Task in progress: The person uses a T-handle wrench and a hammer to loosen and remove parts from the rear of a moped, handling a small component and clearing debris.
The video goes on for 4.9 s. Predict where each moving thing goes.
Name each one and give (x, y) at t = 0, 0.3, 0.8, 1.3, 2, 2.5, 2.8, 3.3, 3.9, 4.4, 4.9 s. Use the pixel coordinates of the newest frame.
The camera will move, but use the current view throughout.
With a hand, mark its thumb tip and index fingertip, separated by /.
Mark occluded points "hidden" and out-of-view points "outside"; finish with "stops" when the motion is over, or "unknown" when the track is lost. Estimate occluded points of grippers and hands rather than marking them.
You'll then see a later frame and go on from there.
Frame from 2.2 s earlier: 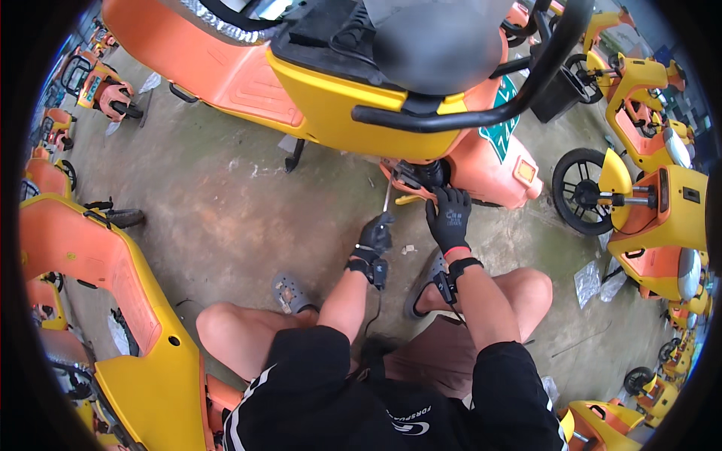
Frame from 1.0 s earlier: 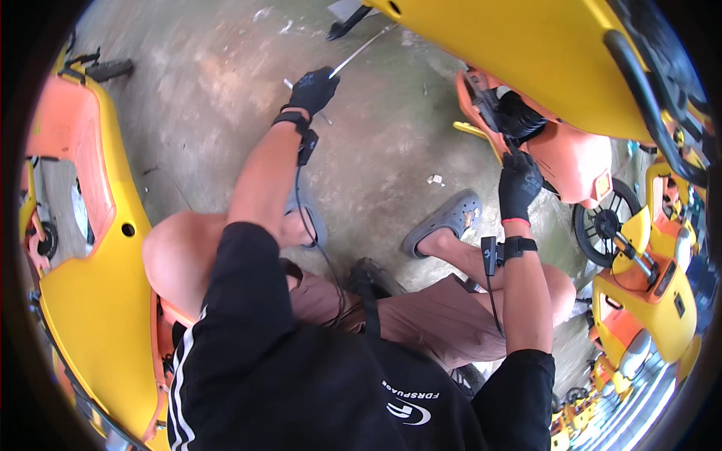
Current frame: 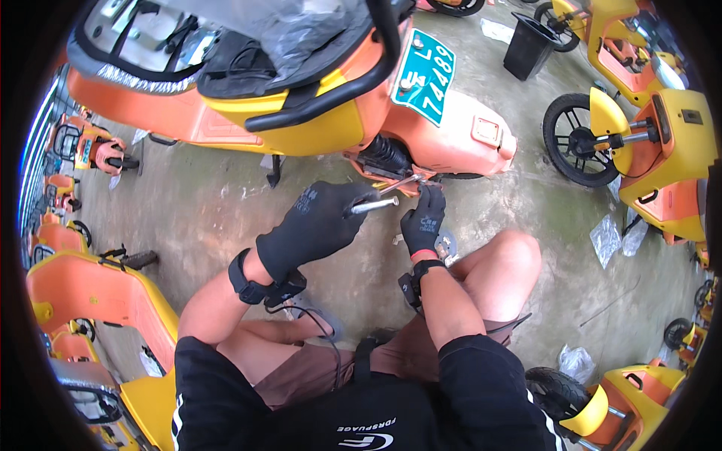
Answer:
metal T-handle wrench: (386, 192) (399, 173) (407, 206) (395, 202) (401, 203) (400, 213) (402, 216) (404, 200) (413, 195) (404, 196) (411, 212)
left hand: (362, 213)/(377, 195) (390, 179)/(392, 176) (405, 213)/(404, 204) (394, 231)/(393, 210) (394, 229)/(389, 215) (393, 242)/(388, 225) (394, 241)/(390, 226) (399, 228)/(395, 213) (411, 223)/(413, 208) (403, 231)/(403, 216) (409, 232)/(399, 234)
right hand: (418, 210)/(425, 187) (417, 209)/(424, 186) (411, 206)/(419, 188) (418, 152)/(417, 152) unknown

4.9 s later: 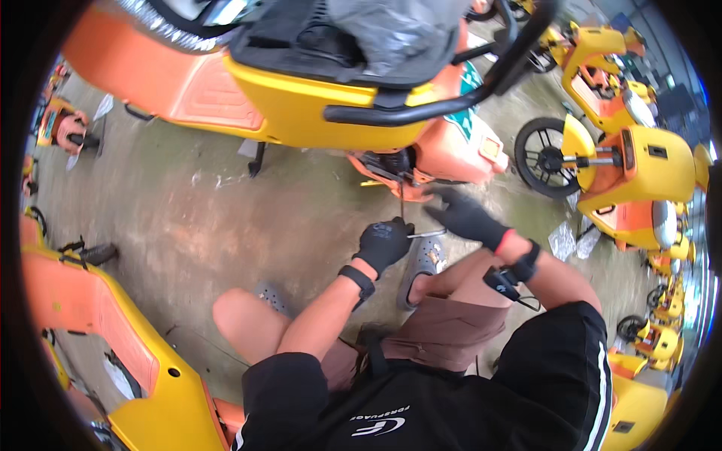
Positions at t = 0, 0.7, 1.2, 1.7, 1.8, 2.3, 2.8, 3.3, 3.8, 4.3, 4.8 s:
metal T-handle wrench: (403, 210) (404, 197) (386, 213) (377, 234) (386, 230) (403, 224) (424, 216) stops
left hand: (412, 229)/(400, 231) (388, 221)/(386, 223) (377, 242)/(374, 242) (373, 255)/(372, 250) (382, 253)/(380, 249) (429, 237)/(406, 199) unknown
right hand: (432, 208)/(432, 193) (463, 293)/(474, 292) (461, 297)/(473, 298) (465, 282)/(471, 286) (471, 277)/(471, 281) (527, 296)/(521, 301) (579, 252)/(571, 259) (593, 160)/(588, 168) (514, 90)/(514, 87) (482, 39)/(479, 37) (333, 103)/(318, 102)

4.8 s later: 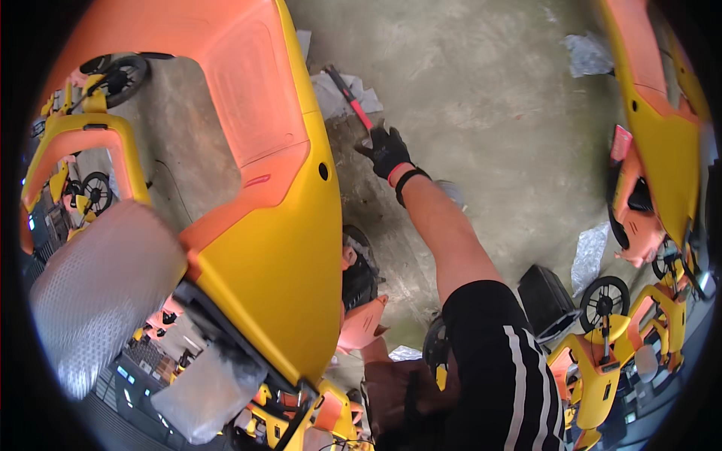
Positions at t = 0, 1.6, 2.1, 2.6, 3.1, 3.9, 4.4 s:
red-handled claw hammer: (354, 104) hidden (385, 368) (396, 401) (356, 379) (332, 373) (308, 378)
left hand: (250, 439)/(236, 427) (234, 397)/(221, 404) (255, 426)/(236, 420) (269, 399)/(270, 392) (276, 383)/(274, 378) (275, 415)/(280, 418) (270, 411)/(270, 408)
right hand: (371, 150)/(365, 132) (463, 362)/(472, 355) (371, 388)/(369, 378) (403, 401)/(412, 395) (357, 377)/(369, 372) (359, 370)/(363, 367) (361, 375)/(366, 373)

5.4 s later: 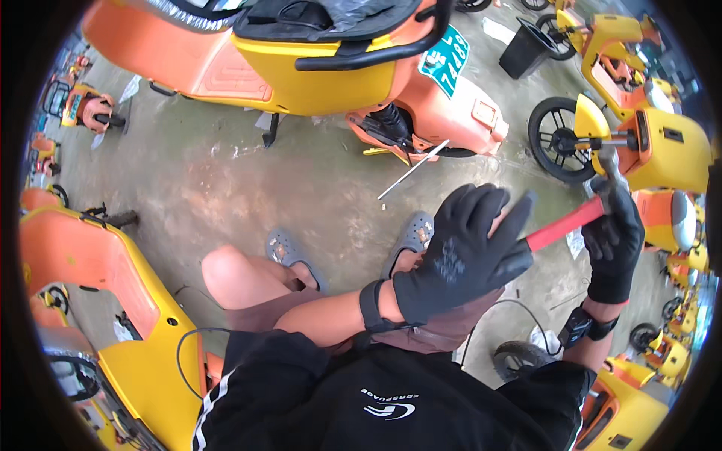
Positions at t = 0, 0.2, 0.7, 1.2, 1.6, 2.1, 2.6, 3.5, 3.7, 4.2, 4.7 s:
metal T-handle wrench: (411, 167) (411, 167) (410, 160) (422, 162) (339, 207) (312, 203) (288, 200) (357, 145) (369, 129) (464, 131) (414, 140)
red-handled claw hammer: (562, 227) (565, 198) (589, 189) (503, 213) (465, 196) (453, 174) (424, 246) (460, 227) stops
left hand: (521, 245)/(528, 209) (519, 248)/(522, 232) (419, 168)/(405, 162) (436, 174)/(422, 192) (324, 202)/(315, 222) (279, 197)/(277, 208) (305, 211)/(307, 206) (335, 154)/(334, 146) (356, 136)/(349, 133) (436, 128)/(435, 110) (402, 147)/(394, 145)
right hand: (615, 207)/(608, 177) (606, 198)/(590, 173) (576, 204)/(566, 195) (502, 235)/(505, 232) (467, 213)/(464, 214) (452, 195)/(451, 204) (434, 248)/(437, 253) (462, 237)/(461, 253) (462, 235)/(463, 251) (461, 240)/(463, 254) (461, 242)/(461, 253)

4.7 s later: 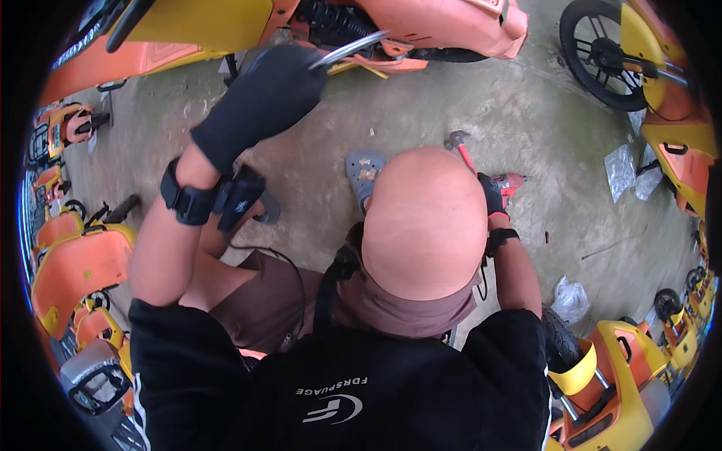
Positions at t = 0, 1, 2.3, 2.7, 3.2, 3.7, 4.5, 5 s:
metal T-handle wrench: (344, 51) (303, 132) (354, 95) (354, 97) (357, 94) (356, 97) (354, 112) (360, 97)
red-handled claw hammer: (467, 159) hidden (449, 162) (456, 164) (441, 161) (438, 117) (358, 99) (396, 82)
left hand: (327, 66)/(320, 65) (278, 162)/(276, 157) (356, 129)/(350, 125) (358, 133)/(353, 126) (359, 136)/(356, 130) (364, 127)/(357, 128) (361, 133)/(358, 131) (363, 142)/(362, 131)
right hand: (472, 171)/(475, 182) (381, 110)/(384, 77) (413, 59)/(405, 47) (456, 172)/(476, 164) (444, 183)/(447, 184) (441, 146)/(435, 152) (396, 117)/(401, 126) (420, 117)/(424, 121)

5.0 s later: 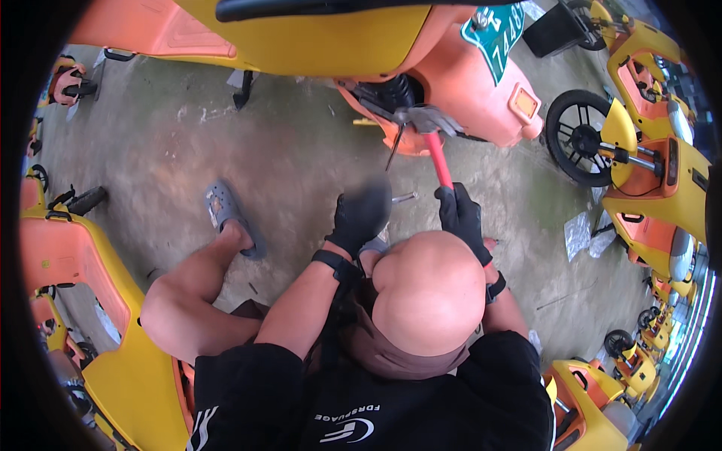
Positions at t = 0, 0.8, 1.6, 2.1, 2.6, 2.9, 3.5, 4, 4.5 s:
red-handled claw hammer: (440, 162) (503, 180) (476, 194) (466, 183) (452, 195) (503, 197) (570, 272) (541, 231) (435, 181)
left hand: (384, 202)/(386, 192) (381, 208)/(380, 201) (380, 201)/(380, 196) (380, 204)/(381, 198) (377, 196)/(379, 193) (356, 193)/(359, 191) (362, 197)/(364, 191) (365, 196)/(367, 191) (382, 192)/(381, 190)
right hand: (447, 194)/(445, 196) (485, 211)/(480, 207) (467, 225)/(470, 228) (456, 209)/(454, 216) (496, 226)/(492, 223) (480, 221)/(480, 227) (499, 236)/(488, 234) (493, 214)/(493, 210) (447, 198)/(450, 197)

